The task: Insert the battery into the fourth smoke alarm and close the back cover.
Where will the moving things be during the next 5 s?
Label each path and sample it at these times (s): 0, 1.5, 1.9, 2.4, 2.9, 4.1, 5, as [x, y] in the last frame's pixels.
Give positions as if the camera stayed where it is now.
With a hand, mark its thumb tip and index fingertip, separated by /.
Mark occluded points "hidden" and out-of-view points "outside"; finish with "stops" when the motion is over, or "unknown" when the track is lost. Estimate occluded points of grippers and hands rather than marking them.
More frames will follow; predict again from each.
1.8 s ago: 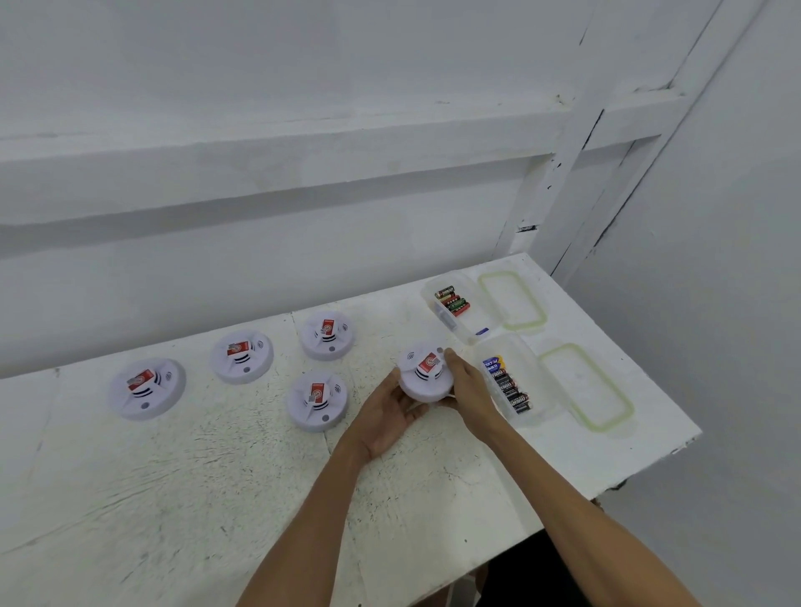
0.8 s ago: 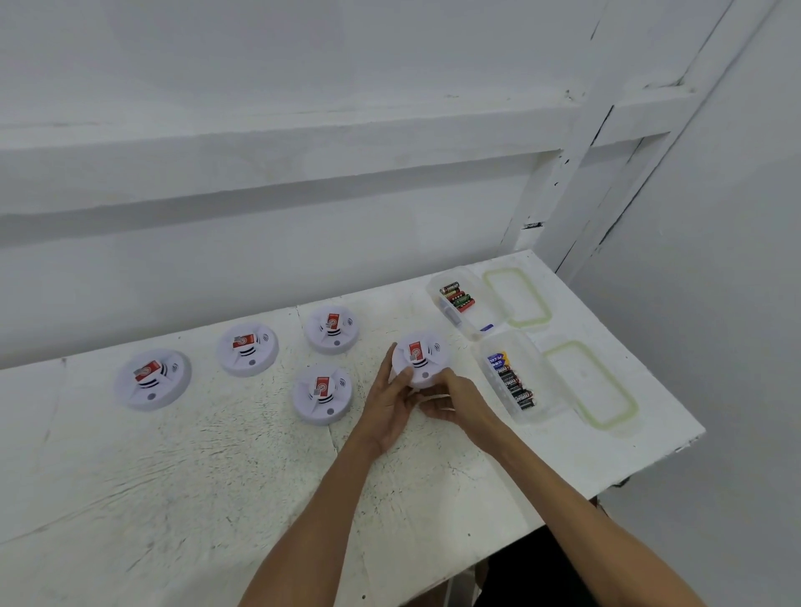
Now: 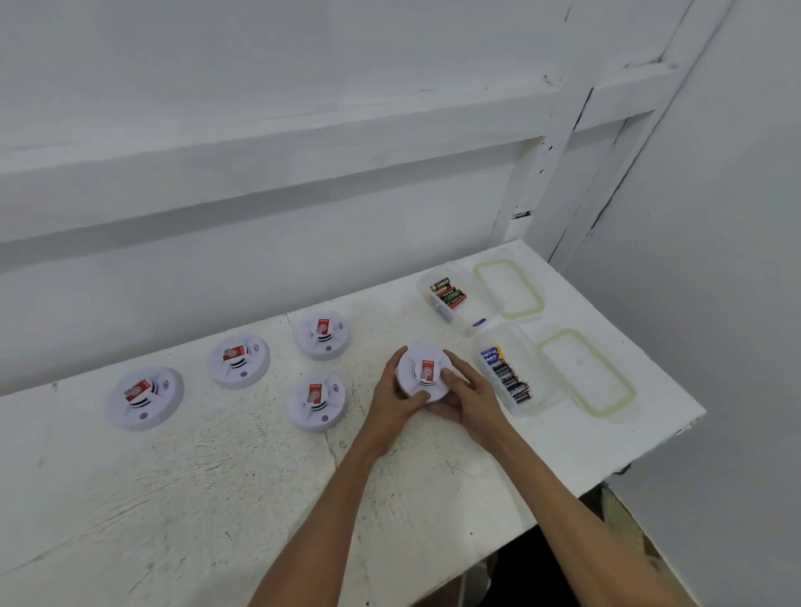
left hand: [429, 392]/[408, 352] [404, 385]/[406, 360] stops

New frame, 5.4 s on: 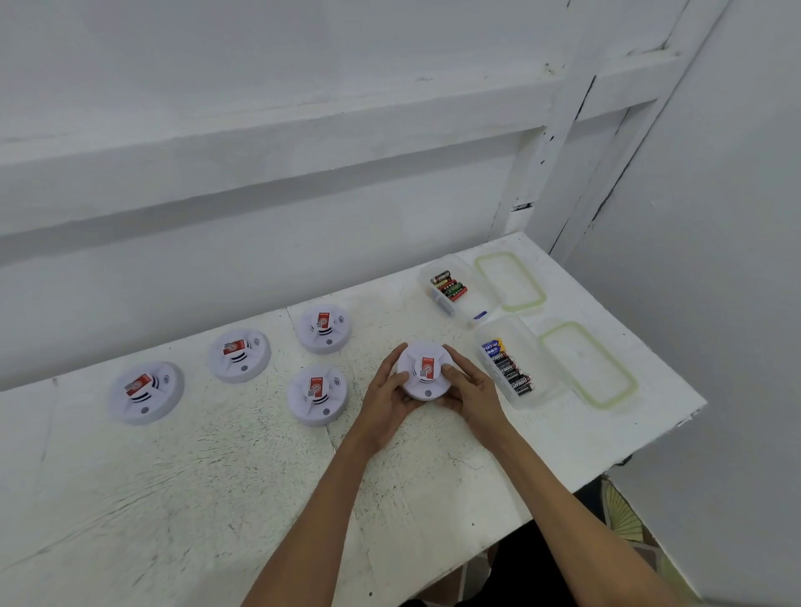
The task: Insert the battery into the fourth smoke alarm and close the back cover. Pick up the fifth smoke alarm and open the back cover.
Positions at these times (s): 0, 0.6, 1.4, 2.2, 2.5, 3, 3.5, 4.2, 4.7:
white round smoke alarm: [425, 370] [419, 369] [220, 412] [196, 441] stops
white round smoke alarm: [318, 394] [318, 394] [318, 394] [318, 394] [318, 394] [317, 395] [313, 385] [382, 370] [388, 369]
left hand: [406, 376]/[405, 352] [403, 373]/[401, 348] [202, 414]/[202, 413] [179, 454]/[182, 445] [205, 417]/[203, 397] [290, 407]/[284, 382] [314, 406]/[294, 379] [381, 367]/[371, 352] [367, 360]/[388, 361]
right hand: [445, 368]/[442, 350] [439, 363]/[436, 346] [246, 392]/[255, 381] [227, 453]/[218, 415] [271, 389]/[262, 373] [342, 397]/[346, 360] [337, 398]/[338, 365] [401, 368]/[411, 367] [398, 373]/[406, 356]

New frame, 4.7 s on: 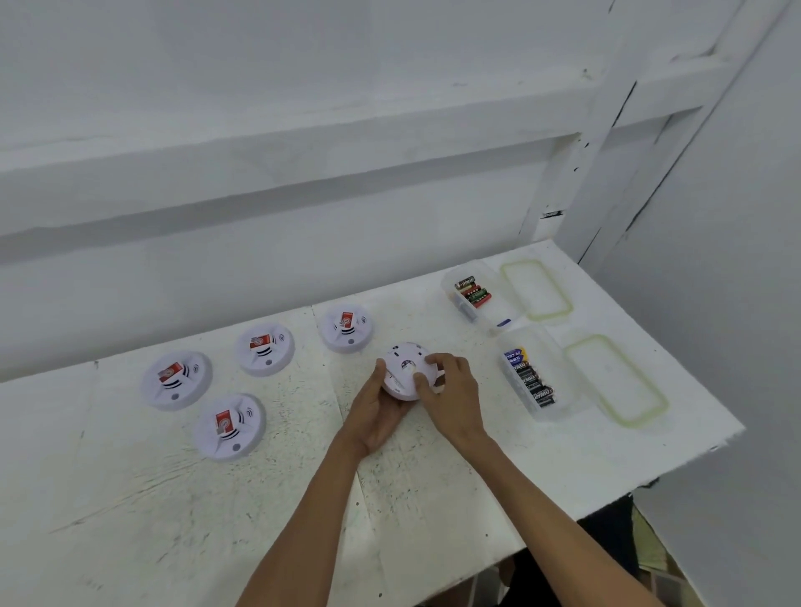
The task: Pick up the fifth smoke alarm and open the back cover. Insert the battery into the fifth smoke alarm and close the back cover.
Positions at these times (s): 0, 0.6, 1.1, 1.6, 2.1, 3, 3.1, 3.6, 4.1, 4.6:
white round smoke alarm: [408, 372] [398, 369] [398, 370] [396, 371] [398, 369] [410, 368] [414, 368] [407, 368] [405, 370] [434, 369]
white smoke alarm back cover: [409, 368] [399, 367] [400, 367] [410, 356] [450, 363] hidden hidden hidden [470, 380] hidden
blue and yellow battery: hidden hidden hidden [389, 366] [394, 361] [406, 363] [410, 362] [404, 365] [402, 367] [438, 352]
blue and yellow battery: hidden hidden hidden [386, 360] [390, 355] [400, 358] [404, 357] [398, 360] [396, 364] [424, 360]
left hand: [387, 361]/[408, 364] [377, 357]/[409, 359] [377, 359]/[409, 359] [371, 358]/[402, 359] [369, 357]/[402, 357] [386, 363]/[411, 362] [393, 366]/[415, 364] [414, 389]/[408, 351] [413, 388]/[405, 355] [435, 387]/[435, 354]
right hand: [418, 376]/[426, 360] [391, 379]/[418, 349] [388, 383]/[414, 352] [400, 376]/[427, 353] [437, 375]/[469, 365] [431, 352]/[431, 343] [434, 352]/[434, 341] [421, 358]/[416, 350] [406, 345]/[414, 342] [439, 344]/[449, 341]

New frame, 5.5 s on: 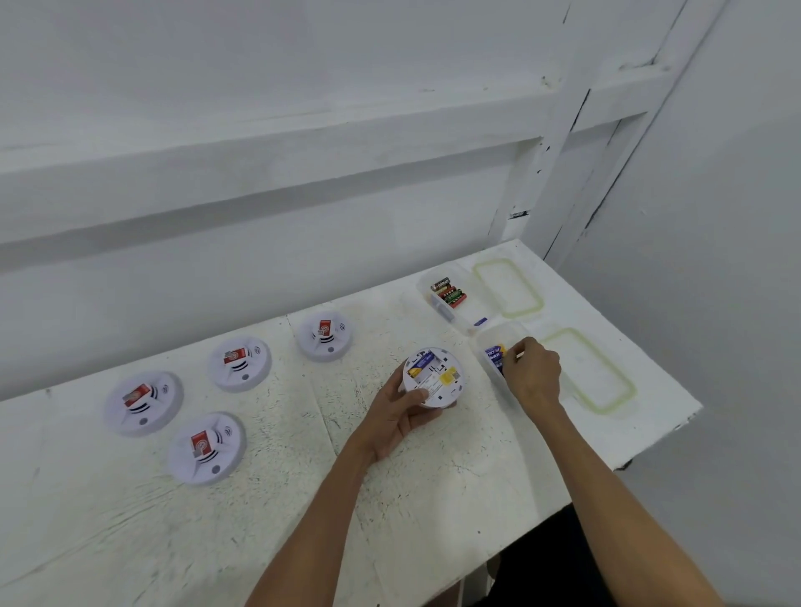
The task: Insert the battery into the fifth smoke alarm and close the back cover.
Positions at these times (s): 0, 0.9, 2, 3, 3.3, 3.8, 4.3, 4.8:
white round smoke alarm: [432, 378] [425, 378] [426, 383] [417, 382] [416, 380] [416, 380] [402, 367] [398, 364]
blue and yellow battery: [422, 364] [419, 366] [415, 371] [430, 372] [445, 361] [504, 355] [506, 369] [506, 369]
left hand: [429, 391]/[426, 361] [427, 399]/[417, 361] [425, 391]/[420, 362] [403, 374]/[411, 361] [402, 373]/[408, 361] [404, 373]/[408, 364] [395, 370]/[396, 354] [390, 368]/[392, 352]
right hand: [519, 351]/[516, 360] [420, 371]/[429, 364] [415, 370]/[415, 366] [423, 375]/[430, 365] [445, 352]/[446, 343] [504, 351]/[514, 358] [498, 309]/[491, 309] [481, 319]/[481, 315]

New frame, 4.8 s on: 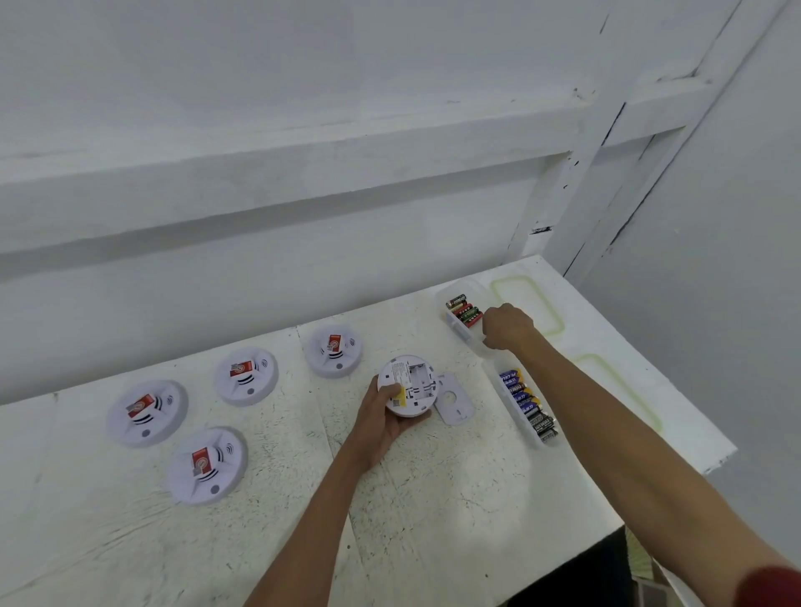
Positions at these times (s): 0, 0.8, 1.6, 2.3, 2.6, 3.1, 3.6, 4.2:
blue and yellow battery: [492, 337] [482, 322] [423, 361] [425, 387] [423, 384] [421, 382] stops
right hand: [497, 341]/[498, 338] [485, 320]/[482, 321] [418, 362]/[425, 351] [423, 368]/[428, 370] [418, 373]/[424, 377] [435, 346]/[434, 343] [471, 319]/[463, 330] [463, 319]/[463, 316]

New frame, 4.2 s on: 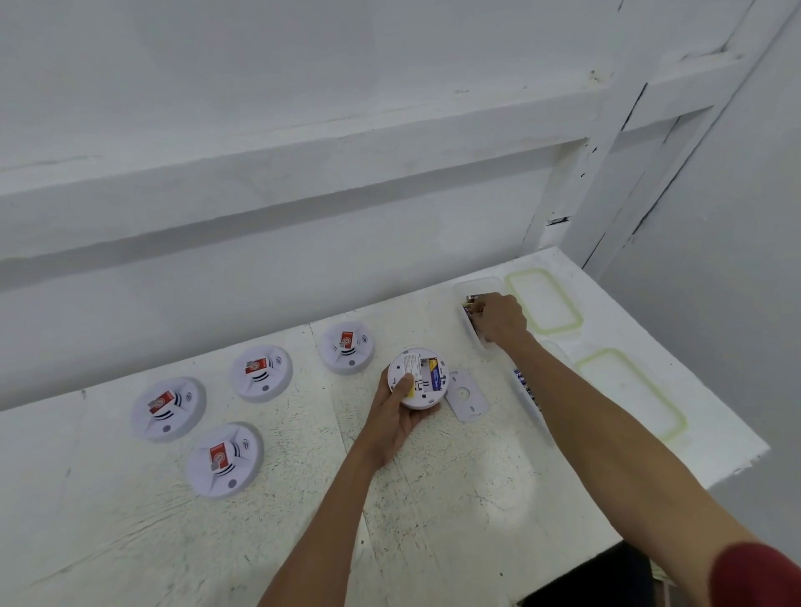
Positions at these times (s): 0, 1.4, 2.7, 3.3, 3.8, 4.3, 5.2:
white smoke alarm back cover: [464, 394] [464, 394] [464, 394] [457, 391] [416, 379] [413, 384] [418, 379]
blue and yellow battery: [474, 308] [448, 334] [423, 375] [418, 373] hidden hidden hidden
left hand: [409, 378]/[408, 362] [411, 378]/[409, 359] [407, 378]/[404, 359] [377, 372]/[404, 364] [384, 372]/[413, 366] [382, 371]/[414, 367] [417, 383]/[408, 359]
right hand: [476, 314]/[477, 311] [451, 322]/[448, 329] [429, 359]/[432, 351] [448, 400]/[471, 381] [415, 398]/[418, 373] [416, 402]/[414, 381] [448, 359]/[446, 357]

